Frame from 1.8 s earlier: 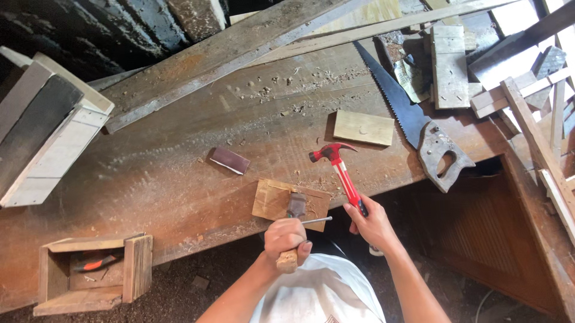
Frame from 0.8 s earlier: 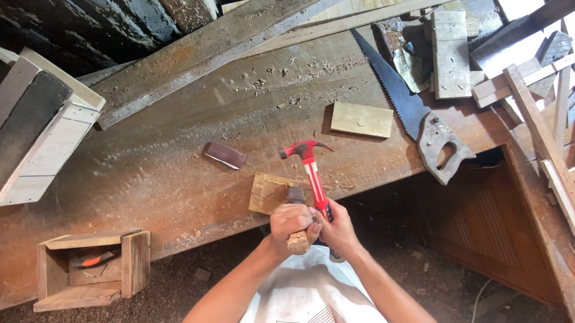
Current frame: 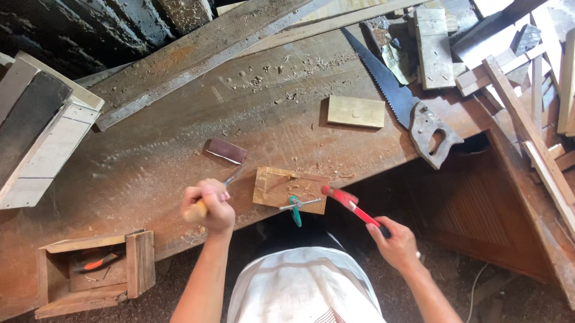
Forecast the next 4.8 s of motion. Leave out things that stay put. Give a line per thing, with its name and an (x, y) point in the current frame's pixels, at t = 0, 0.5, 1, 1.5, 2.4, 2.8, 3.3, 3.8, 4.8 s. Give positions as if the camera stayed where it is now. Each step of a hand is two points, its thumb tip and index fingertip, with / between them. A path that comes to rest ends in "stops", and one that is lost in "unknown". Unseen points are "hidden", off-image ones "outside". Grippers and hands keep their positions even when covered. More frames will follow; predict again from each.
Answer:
red claw hammer: (358, 212) (353, 239) (365, 242) (369, 217) (301, 146) (303, 136) (296, 126) (292, 120) (290, 140)
wooden-handled chisel: (216, 193) (229, 223) (251, 272) (227, 266) (251, 261) (254, 259) (255, 258) (259, 259) (253, 255)
left hand: (207, 185)/(210, 194) (239, 204)/(241, 219) (251, 248)/(257, 265) (225, 243)/(232, 259) (241, 243)/(254, 256) (239, 243)/(256, 256) (243, 241)/(261, 254) (241, 241)/(257, 255) (237, 237)/(255, 250)
right hand: (369, 226)/(374, 221) (365, 248)/(378, 234) (374, 250)/(388, 241) (382, 221)/(386, 225) (318, 133)/(319, 137) (314, 138)/(316, 140) (309, 129)/(310, 133) (300, 130)/(302, 133) (301, 133)/(300, 132)

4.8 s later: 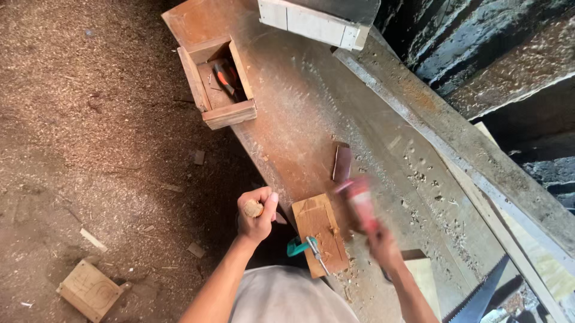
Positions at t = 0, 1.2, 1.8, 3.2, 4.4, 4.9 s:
red claw hammer: (366, 214) (388, 202) (374, 207) (367, 207) (387, 197) (365, 202)
wooden-handled chisel: (262, 212) (254, 210) (250, 212) (247, 206) (239, 210) (238, 208)
left hand: (275, 193)/(266, 212) (265, 192)/(257, 210) (257, 196)/(252, 211) (257, 192)/(251, 205) (248, 189)/(245, 207) (246, 189)/(242, 209)
right hand: (377, 224)/(377, 222) (382, 219)/(378, 219) (379, 219)/(372, 227) (374, 222)/(373, 219) (385, 211)/(380, 213) (373, 214)/(369, 220)

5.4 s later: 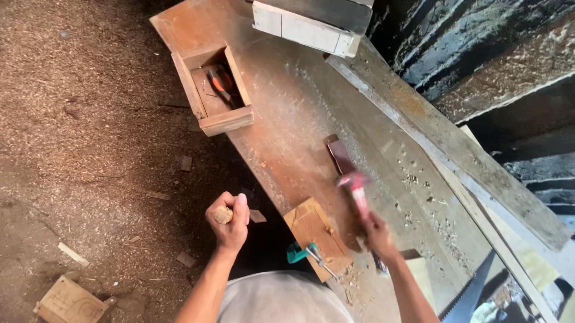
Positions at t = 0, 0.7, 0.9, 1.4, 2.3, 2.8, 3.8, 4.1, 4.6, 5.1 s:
red claw hammer: (363, 208) (347, 224) (344, 222) (349, 224) (353, 228) (353, 225) (354, 229) stops
wooden-handled chisel: (237, 214) (253, 194) (265, 187) (305, 184) (302, 171) (303, 182) (304, 235) (302, 257) (310, 266) (312, 272)
small brown wooden board with carved groove: (318, 239) (300, 242) stops
left hand: (244, 196)/(239, 215) (250, 184)/(246, 190) (265, 177)/(270, 184) (289, 140)/(299, 163) (285, 113)/(293, 138) (290, 129)/(298, 152) (310, 233)/(299, 241) (297, 266)/(291, 263) (302, 285)/(297, 275) (313, 292)/(302, 283)
right hand: (367, 221)/(364, 218) (344, 237)/(344, 238) (339, 235)/(344, 236) (341, 234)/(346, 237) (343, 237)/(349, 241) (345, 236)/(349, 240) (345, 241)/(351, 241) stops

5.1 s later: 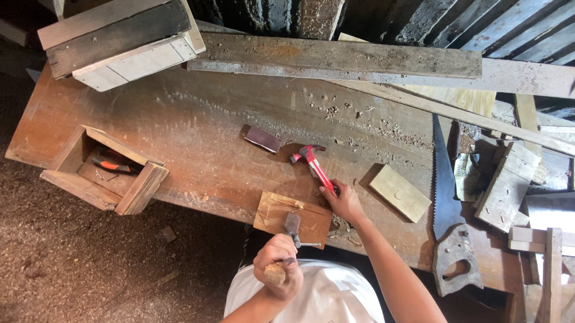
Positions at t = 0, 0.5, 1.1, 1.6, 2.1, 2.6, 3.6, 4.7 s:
red claw hammer: (322, 175) (322, 174) (321, 174) (321, 173) (321, 172) (321, 173) (402, 258) outside
wooden-handled chisel: (286, 243) (287, 244) (301, 240) (305, 248) (306, 248) (307, 246) (311, 241) (323, 246)
left hand: (294, 258)/(289, 256) (291, 251)/(287, 254) (322, 248)/(310, 250) (326, 272)/(319, 272) (332, 278)/(315, 276) (334, 273)/(314, 274) (337, 255)/(315, 260) (349, 234)/(327, 244)
right hand: (321, 188)/(329, 183) (322, 188)/(328, 183) (322, 189)/(329, 184) (322, 189)/(329, 183) (322, 189)/(328, 184) (322, 189)/(329, 183) (392, 271)/(386, 267) outside

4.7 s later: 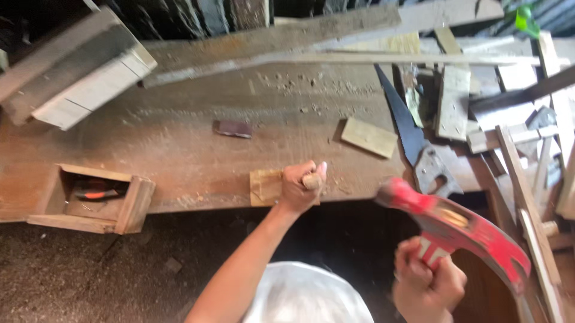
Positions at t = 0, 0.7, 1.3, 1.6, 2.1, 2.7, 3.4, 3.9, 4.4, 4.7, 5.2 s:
red claw hammer: (434, 249) (397, 236) (439, 243) (460, 250) (376, 192) (361, 212) (393, 193) (392, 189) (488, 233) (364, 206) (404, 224)
wooden-handled chisel: (305, 184) (304, 184) (300, 176) (306, 179) (296, 173) (301, 181) (301, 178) (305, 177) stops
left hand: (324, 165)/(308, 181) (323, 165)/(307, 179) (324, 159)/(311, 174) (327, 164)/(312, 179) (320, 170)/(311, 177) (323, 165)/(308, 180) (322, 164)/(307, 177) (328, 191)/(319, 179) (335, 176)/(311, 185) (324, 184)/(329, 179) (330, 176)/(323, 180)
right hand: (407, 238)/(399, 236) (393, 232)/(399, 240) (401, 228)/(411, 230) (425, 233)/(426, 227) (387, 227)/(391, 226) (376, 232)/(387, 221) (389, 216)/(384, 223) (388, 213)/(378, 221) (469, 252)/(448, 242) (372, 229)/(381, 228) (390, 225)/(390, 231)

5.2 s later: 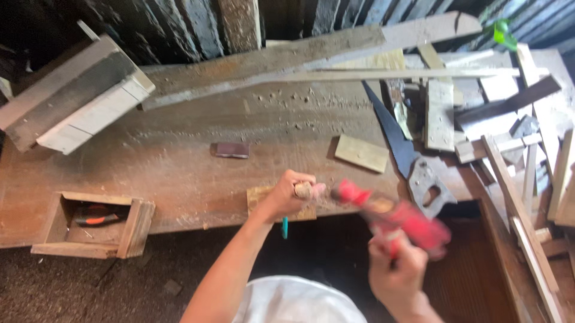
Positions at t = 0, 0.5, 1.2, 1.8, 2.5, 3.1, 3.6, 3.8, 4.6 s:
red claw hammer: (391, 235) (346, 210) (361, 223) (389, 233) (439, 214) (400, 254) (348, 220) (400, 249) (392, 214)
left hand: (322, 193)/(316, 197) (318, 196)/(317, 195) (316, 194)/(314, 198) (315, 191)/(303, 197) (321, 191)/(303, 199) (319, 198)/(309, 199) (316, 197)/(312, 196) (323, 192)/(309, 199) (323, 190)/(307, 198)
right hand: (378, 237)/(378, 243) (354, 235)/(359, 234) (363, 245)/(362, 241) (366, 240)/(362, 236) (413, 234)/(401, 235) (380, 242)/(390, 231) (367, 238)/(377, 235) (383, 244)/(386, 233) (387, 237)/(387, 239)

